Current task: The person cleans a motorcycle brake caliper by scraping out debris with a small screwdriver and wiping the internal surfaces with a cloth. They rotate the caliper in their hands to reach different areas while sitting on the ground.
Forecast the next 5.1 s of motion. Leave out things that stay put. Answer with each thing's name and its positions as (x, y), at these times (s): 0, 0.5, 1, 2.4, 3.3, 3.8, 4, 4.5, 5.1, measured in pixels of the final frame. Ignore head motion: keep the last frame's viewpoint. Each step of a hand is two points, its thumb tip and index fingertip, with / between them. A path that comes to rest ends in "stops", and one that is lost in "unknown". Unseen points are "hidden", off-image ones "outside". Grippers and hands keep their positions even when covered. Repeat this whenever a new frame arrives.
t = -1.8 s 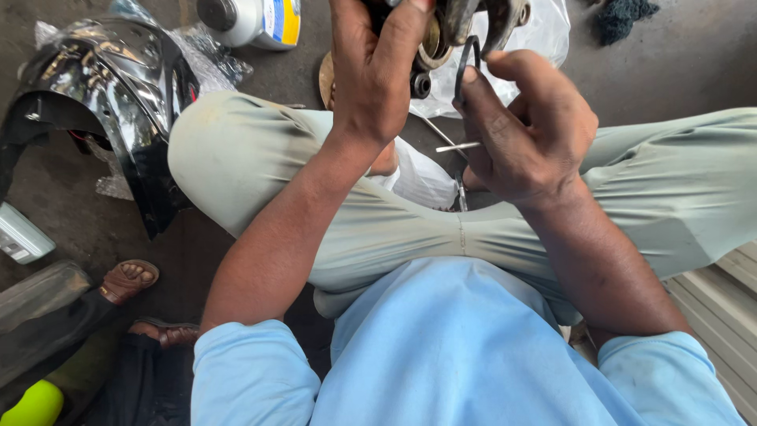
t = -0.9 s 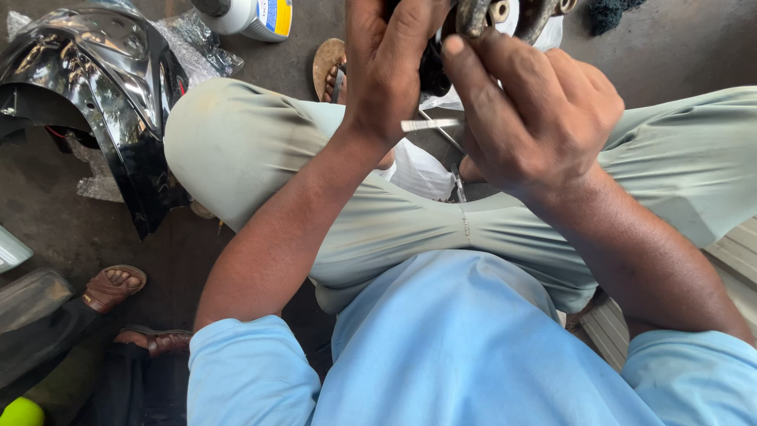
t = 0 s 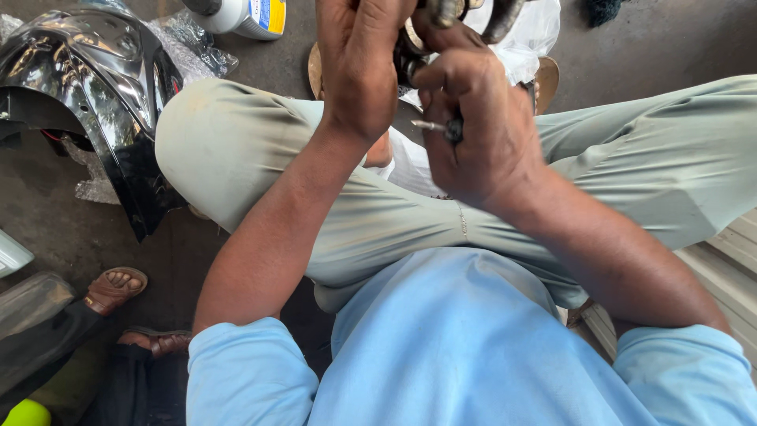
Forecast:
metal brake caliper: (444, 18) (452, 20) (470, 11) (464, 21) (460, 25) (461, 26) (464, 29) (434, 26) (443, 30)
small green-handled screwdriver: (447, 128) (470, 112) (428, 107) (435, 120) (459, 154) (451, 121) (451, 122) (441, 136) (435, 123)
left hand: outside/(395, 32) outside/(404, 9) (420, 5)/(418, 14) (440, 24)/(425, 31) (437, 26)/(416, 45) (441, 32)/(427, 55) (440, 22)/(419, 44) (429, 3)/(410, 47) (429, 5)/(408, 39)
right hand: (431, 89)/(434, 73) (421, 85)/(448, 94) (423, 87)/(427, 76) (453, 89)/(445, 75) (451, 107)/(454, 90) (459, 73)/(452, 66) (448, 84)/(443, 73) (450, 87)/(445, 83) (476, 97)/(495, 97)

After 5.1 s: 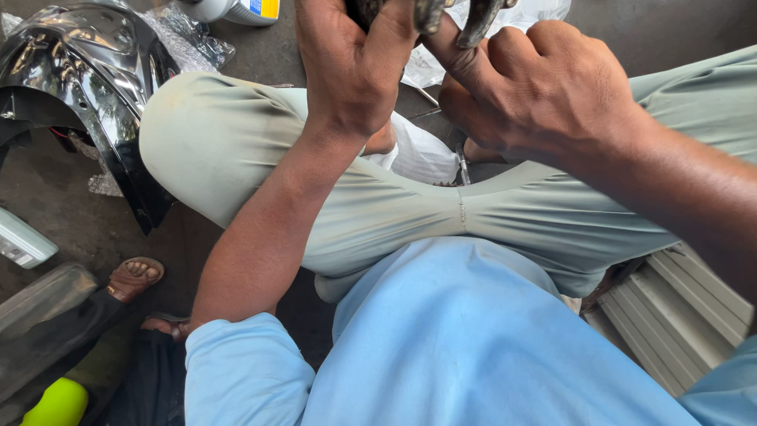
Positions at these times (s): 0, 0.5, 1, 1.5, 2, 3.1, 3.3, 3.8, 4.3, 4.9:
metal brake caliper: (432, 14) (449, 16) (452, 17) (466, 21) (467, 28) (479, 29) (478, 28) (481, 31) (476, 22) (466, 17)
small green-handled screwdriver: (431, 114) (465, 152) (461, 144) (460, 130) (479, 156) (474, 153) (470, 151) (456, 152) (445, 121) (451, 166)
left hand: outside/(395, 25) outside/(419, 31) outside/(415, 35) outside/(416, 32) (433, 18)/(431, 15) (438, 28)/(422, 5) (439, 31)/(423, 8) (440, 24)/outside (432, 14)/outside (429, 4)/outside
right hand: (474, 84)/(494, 84) (478, 116)/(517, 106) (492, 130)/(518, 91) (517, 120)/(523, 99) (532, 112)/(522, 113) (517, 123)/(472, 117) (518, 128)/(469, 114) (481, 133)/(462, 115) (450, 109)/(440, 90) (453, 117)/(451, 101)

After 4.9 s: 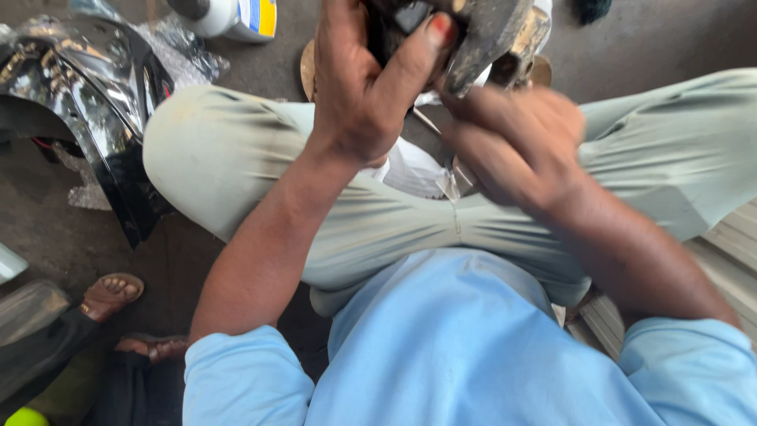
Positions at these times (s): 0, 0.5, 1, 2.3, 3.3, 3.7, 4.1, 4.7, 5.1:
metal brake caliper: (467, 35) (430, 13) (446, 9) (433, 22) (437, 18) (431, 22) (375, 16) outside outside
small green-handled screwdriver: (452, 172) (517, 128) (475, 90) (370, 182) (392, 180) (400, 180) hidden hidden hidden
dark blue-grey cleaning rag: hidden (421, 83) hidden hidden hidden hidden (361, 79) (306, 36) (311, 24)
left hand: (435, 22)/outside outside outside outside outside outside outside outside outside
right hand: (453, 126)/(453, 111) (491, 148)/(506, 93) (489, 115)/(494, 86) (380, 173)/(414, 155) (426, 147)/(447, 153) (382, 181)/(398, 160) (669, 39)/(647, 56) outside outside

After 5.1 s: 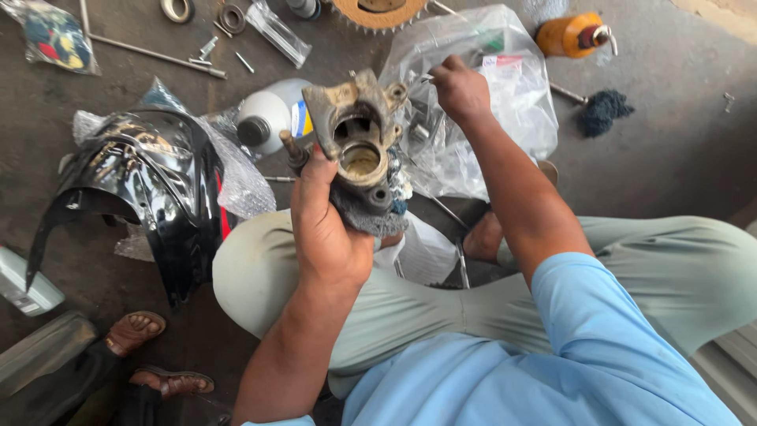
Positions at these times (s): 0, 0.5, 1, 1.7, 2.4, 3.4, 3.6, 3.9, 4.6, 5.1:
metal brake caliper: (355, 136) (292, 114) (315, 122) (391, 148) (457, 173) (458, 176) (460, 175) (457, 176) (459, 183) (457, 188)
small green-handled screwdriver: hidden hidden (454, 257) (543, 221) (545, 223) (502, 239) hidden hidden hidden hidden
dark blue-grey cleaning rag: (381, 211) (344, 178) (369, 205) (389, 233) (427, 242) (430, 242) (429, 241) (430, 242) (430, 250) (429, 250)
thin seal ring: hidden hidden hidden hidden (485, 208) (460, 210) (458, 205) (457, 206) (460, 210) hidden
left hand: (319, 157)/(333, 129) (268, 153)/(277, 123) (282, 148)/(298, 116) (356, 165)/(361, 136) (430, 191)/(410, 173) (425, 186)/(427, 173) (424, 186)/(425, 174) (430, 193)/(427, 170) (434, 200)/(427, 176) (438, 204)/(422, 179)
right hand: (437, 77)/(432, 71) (367, 147)/(368, 143) (448, 217)/(446, 214) (519, 200)/(514, 186) (508, 196)/(509, 200) (464, 232)/(473, 208) (458, 223)/(476, 222) (458, 224)/(469, 219) (467, 231)/(478, 212) (462, 237)/(469, 219)

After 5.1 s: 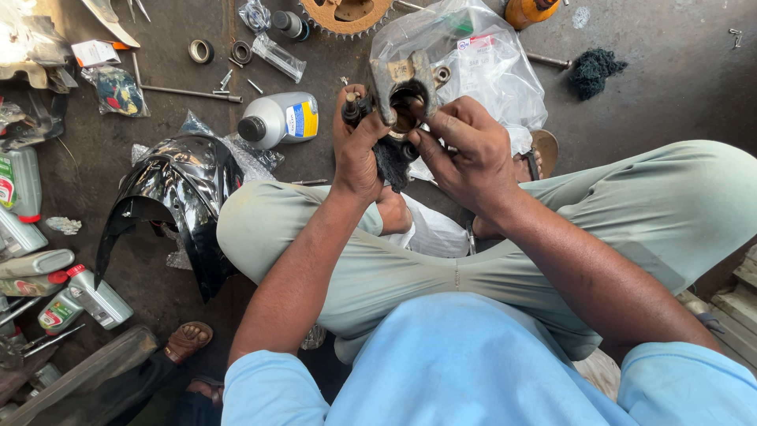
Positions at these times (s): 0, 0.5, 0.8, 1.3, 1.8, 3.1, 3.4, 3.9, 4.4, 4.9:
small green-handled screwdriver: hidden (438, 146) (431, 161) (428, 175) (425, 182) hidden (412, 174) (418, 185) stops
left hand: (384, 111)/(373, 100) (380, 104)/(372, 98) (393, 115)/(368, 100) (399, 119)/(367, 95) (372, 110)/(352, 93) (373, 98)/(364, 89) (374, 98)/(362, 87) (375, 100)/(359, 88) (381, 104)/(366, 91) (380, 102)/(373, 87)
right hand: (413, 137)/(413, 116) (406, 148)/(407, 122) (408, 163)/(425, 144) (406, 174)/(432, 145) (414, 165)/(403, 114) (431, 131)/(409, 108) (424, 148)/(402, 113) (417, 143)/(405, 115) (409, 157)/(390, 113) (410, 153)/(393, 120)

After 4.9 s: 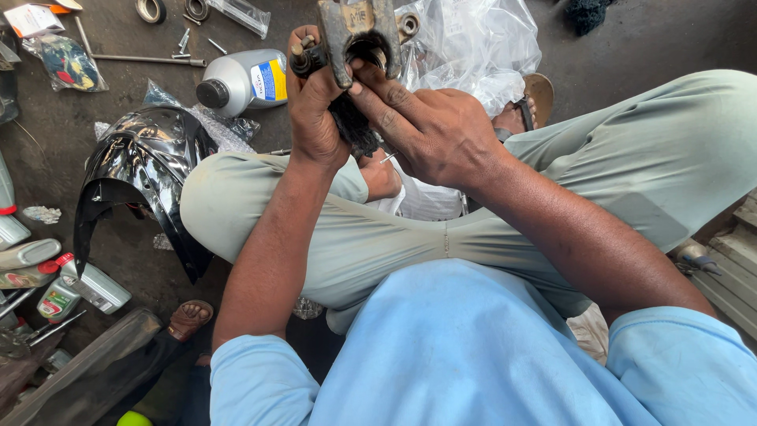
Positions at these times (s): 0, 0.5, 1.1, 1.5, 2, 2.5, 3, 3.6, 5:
small green-handled screwdriver: (388, 157) (390, 164) (390, 150) (395, 156) (399, 156) (397, 160) (398, 161) (397, 172) (402, 153)
left hand: (340, 65)/(331, 47) (345, 70)/(328, 54) (339, 67)/(321, 42) (347, 74)/(318, 44) (347, 74)/(320, 48) (341, 74)/(318, 49) (359, 80)/(324, 50) (345, 68)/(318, 56) (357, 78)/(316, 52)
right hand: (382, 121)/(357, 85) (377, 120)/(358, 92) (373, 112)/(369, 68) (373, 116)/(370, 76) (378, 121)/(366, 87) (376, 122)/(369, 90) (378, 126)/(364, 92) (379, 130)/(369, 99) (380, 126)/(375, 85)

